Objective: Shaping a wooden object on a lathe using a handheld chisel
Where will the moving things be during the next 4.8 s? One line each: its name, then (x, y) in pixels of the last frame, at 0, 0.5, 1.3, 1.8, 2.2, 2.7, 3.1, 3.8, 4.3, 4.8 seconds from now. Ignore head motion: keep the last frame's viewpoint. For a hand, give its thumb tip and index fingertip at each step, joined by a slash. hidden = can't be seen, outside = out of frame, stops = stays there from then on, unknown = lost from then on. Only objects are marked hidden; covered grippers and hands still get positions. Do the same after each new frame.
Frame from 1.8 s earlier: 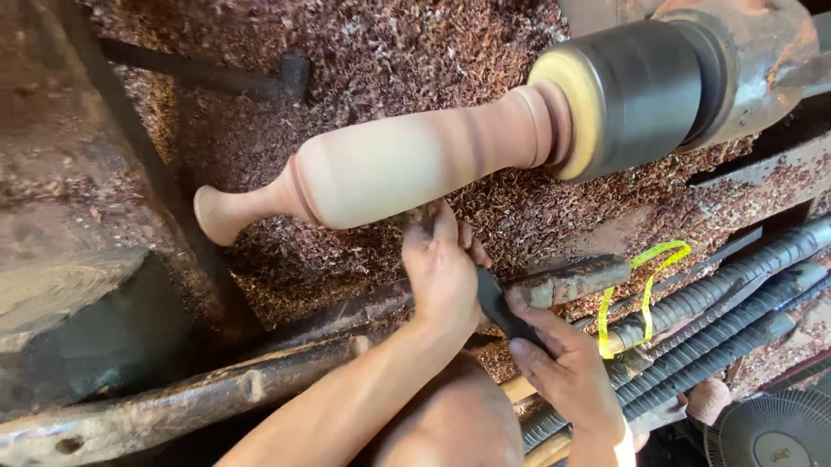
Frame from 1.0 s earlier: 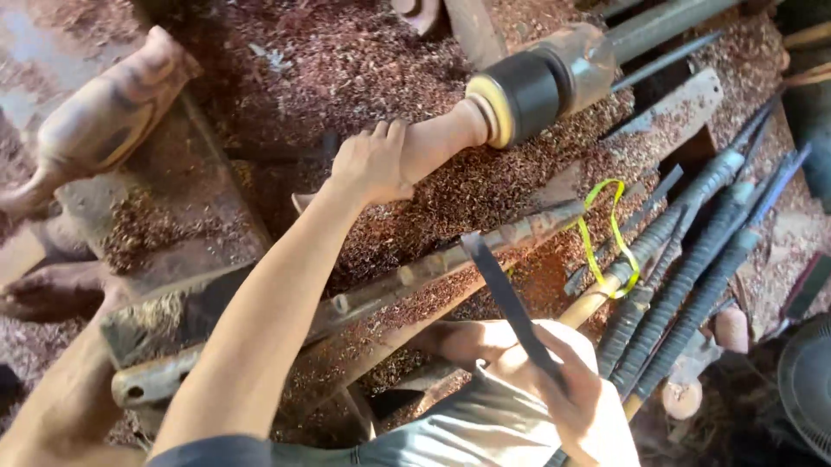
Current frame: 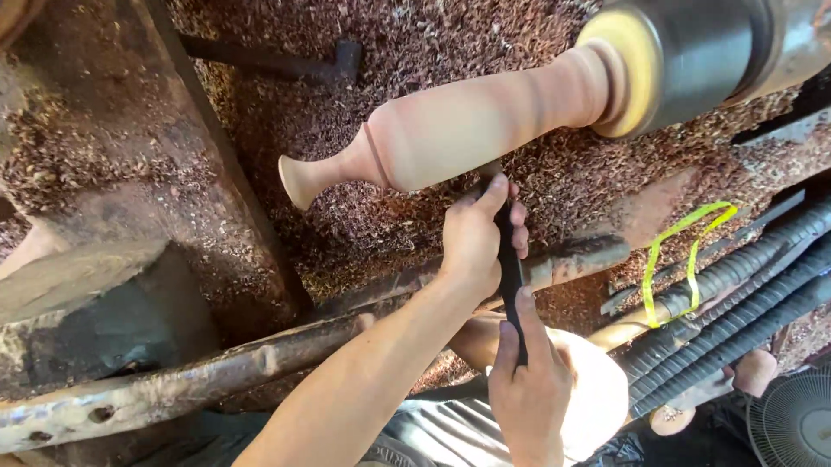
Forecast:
flat-tipped dark steel chisel: (509, 266) (506, 269) (497, 269) (498, 271) (503, 266) (507, 265) (511, 262) (505, 266) (505, 274) (460, 294)
left hand: (504, 177)/(513, 195) (488, 179)/(491, 193) (467, 190)/(467, 196) (468, 197)/(471, 197) (480, 183)/(485, 198) (493, 173)/(503, 189) (508, 172)/(515, 190) (479, 184)/(481, 194) (468, 198)/(466, 206) (465, 205)/(472, 223)
right hand: (507, 327)/(524, 293) (512, 327)/(522, 292) (516, 326)/(522, 286) (514, 328)/(518, 289) (512, 328)/(521, 291) (507, 324)/(521, 294) (510, 318)/(526, 292) (519, 320)/(522, 283) (523, 323)/(517, 286) (455, 374)/(475, 328)

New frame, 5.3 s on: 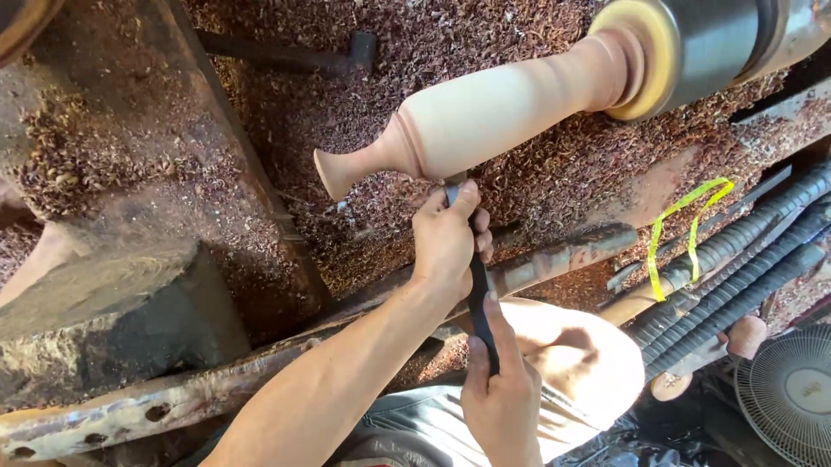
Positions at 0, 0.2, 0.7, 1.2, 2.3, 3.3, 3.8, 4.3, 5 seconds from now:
flat-tipped dark steel chisel: (475, 275) (474, 277) (466, 283) (462, 281) (483, 274) (476, 279) (464, 285) (450, 287) (433, 287)
left hand: (474, 187)/(471, 203) (470, 187)/(466, 205) (461, 192)/(462, 203) (450, 192)/(453, 200) (473, 186)/(476, 200) (469, 189)/(464, 208) (449, 200)/(447, 217) (455, 190)/(456, 209) (437, 194)/(438, 216)
right hand: (475, 343)/(489, 301) (475, 345)/(486, 304) (470, 347)/(482, 304) (469, 345)/(480, 296) (489, 341)/(501, 301) (480, 345)/(493, 303) (473, 353)/(481, 305) (448, 360)/(468, 315) (434, 354)/(451, 306)

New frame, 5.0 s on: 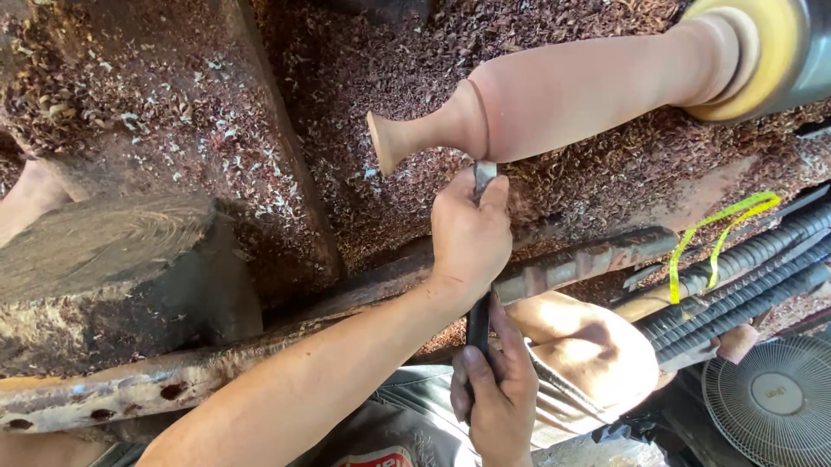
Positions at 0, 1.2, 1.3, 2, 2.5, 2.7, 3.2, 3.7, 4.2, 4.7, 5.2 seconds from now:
flat-tipped dark steel chisel: (480, 279) (477, 279) (476, 278) (476, 278) (486, 278) (494, 276) (504, 274) (519, 271) (529, 268) (506, 271) (491, 280)
left hand: (498, 179)/(498, 204) (483, 195)/(496, 184) (483, 196)/(497, 191) (493, 193)/(502, 175) (505, 191)/(510, 177) (511, 187)/(514, 178) (516, 182)/(516, 183) (529, 176)/(528, 184) (537, 176)/(535, 185) (522, 181)/(519, 196) (497, 187)/(504, 180)
right hand: (472, 349)/(493, 300) (475, 347)/(489, 292) (475, 347)/(490, 292) (468, 350)/(489, 297) (481, 349)/(500, 294) (485, 349)/(505, 296) (500, 348)/(513, 298) (520, 343)/(532, 298) (531, 338)/(544, 296) (500, 345)/(515, 300) (492, 348)/(504, 294)

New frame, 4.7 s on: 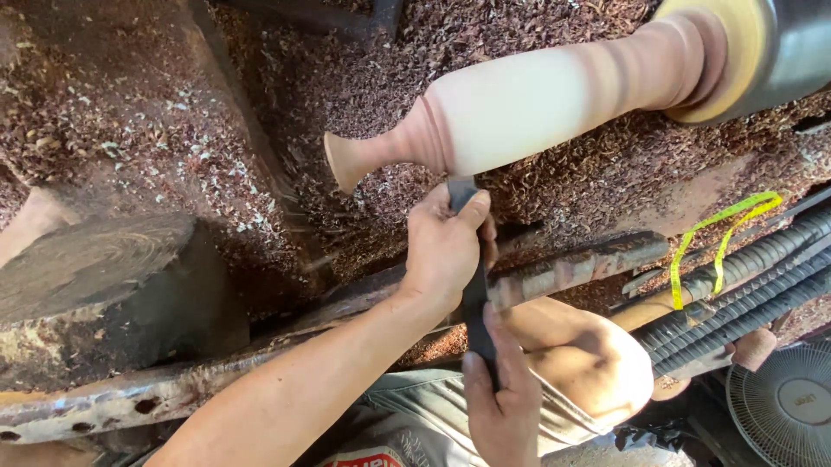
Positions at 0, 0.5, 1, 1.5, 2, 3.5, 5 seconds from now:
flat-tipped dark steel chisel: (474, 285) (460, 294) (454, 296) (504, 262) (500, 248) stops
left hand: (486, 195)/(482, 210) (463, 201)/(470, 193) (456, 207)/(466, 200) (460, 200)/(473, 199) (454, 185)/(459, 192) (456, 180)/(451, 188) (455, 180)/(451, 188)
right hand: (472, 359)/(487, 313) (461, 363)/(478, 307) (454, 367)/(467, 310) (530, 321)/(532, 291) (529, 303)/(534, 274) stops

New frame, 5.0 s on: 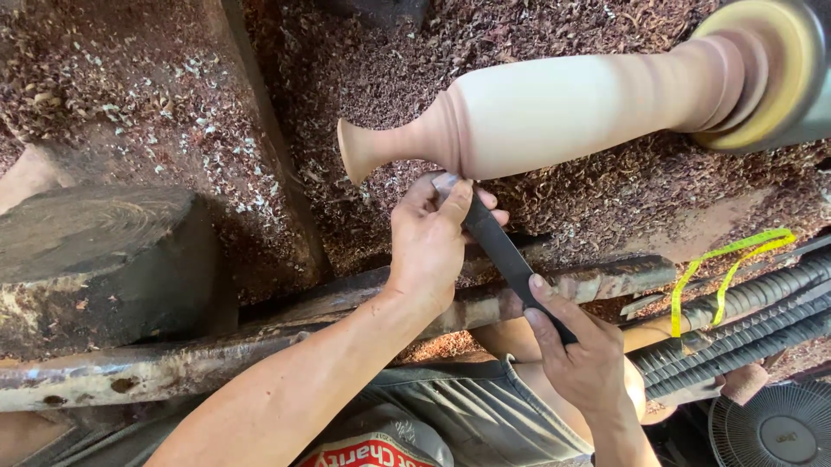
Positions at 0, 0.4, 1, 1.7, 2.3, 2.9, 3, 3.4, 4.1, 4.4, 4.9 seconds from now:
flat-tipped dark steel chisel: (508, 259) (477, 291) (449, 299) (450, 297) (463, 296) (480, 293) (483, 295) (489, 296) (581, 346) (653, 439) hidden
left hand: (468, 185)/(462, 193) (476, 206)/(479, 209) (459, 209)/(478, 204) (463, 210)/(481, 206) (484, 203)/(492, 208) (498, 204)/(501, 210) (502, 203)/(500, 212) (510, 201)/(504, 208) (497, 261)/(491, 229) (379, 164)/(375, 155) (390, 323)/(375, 219)
right hand: (531, 320)/(538, 287) (485, 388)/(509, 328) (440, 377)/(462, 318) (439, 377)/(463, 319) (453, 377)/(480, 320) (468, 375)/(491, 325) (472, 376)/(494, 328) (481, 377)/(505, 331) (580, 429)/(586, 407) outside outside/(471, 459)

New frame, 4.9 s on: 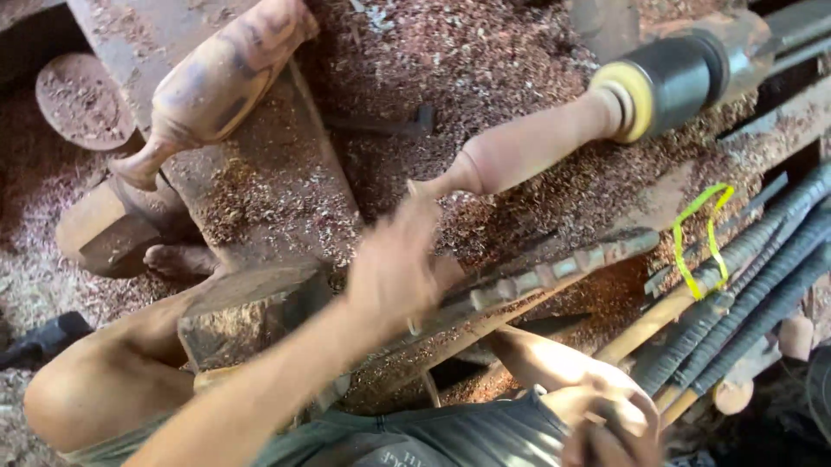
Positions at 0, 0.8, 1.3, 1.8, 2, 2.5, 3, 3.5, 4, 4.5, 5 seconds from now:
round-nosed dark steel chisel: (608, 422) (525, 277) (514, 278) (499, 267) (500, 266) (500, 265) stops
left hand: (471, 265)/(446, 215) (505, 268)/(528, 233) (499, 265)/(508, 236) (491, 280)/(497, 236) (490, 280)/(497, 237) (489, 280)/(498, 236) (489, 277)/(497, 234) stops
right hand: (541, 412)/(553, 374) (535, 323)/(537, 285) (521, 327)/(523, 293) (503, 314)/(508, 283) (501, 312)/(507, 283) stops

